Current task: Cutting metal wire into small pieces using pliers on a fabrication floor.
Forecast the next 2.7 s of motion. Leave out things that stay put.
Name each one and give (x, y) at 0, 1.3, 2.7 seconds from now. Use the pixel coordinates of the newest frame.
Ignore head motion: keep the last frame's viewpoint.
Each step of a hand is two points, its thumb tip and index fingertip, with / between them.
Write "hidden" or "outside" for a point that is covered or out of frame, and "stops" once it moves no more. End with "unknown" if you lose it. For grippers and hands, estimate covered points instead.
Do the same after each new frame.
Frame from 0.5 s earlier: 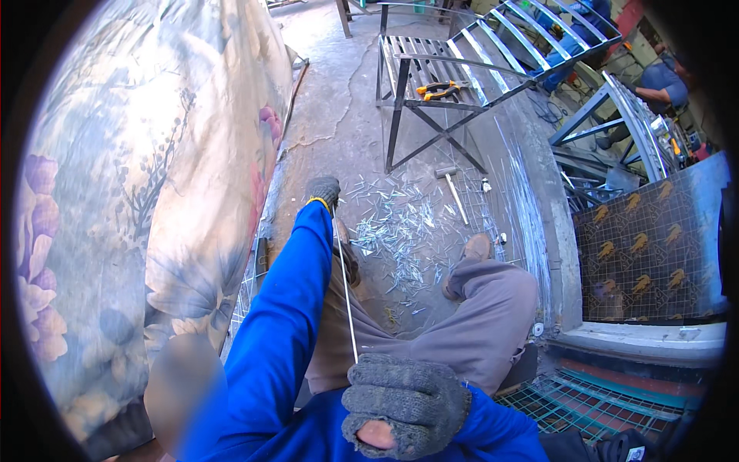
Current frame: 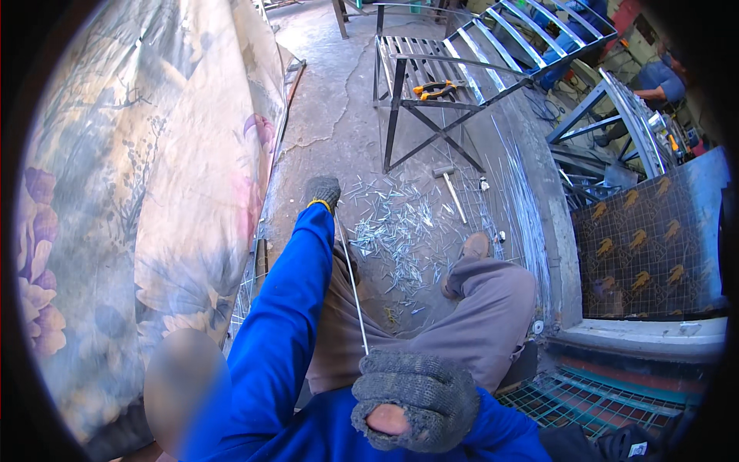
long straight metal wire: (352, 284) (375, 264) (375, 260)
left hand: (332, 188)/(330, 192) (341, 180)/(340, 187) (345, 174)/(348, 179)
right hand: (376, 427)/(355, 395) (406, 422)/(397, 374) (403, 418)/(401, 382)

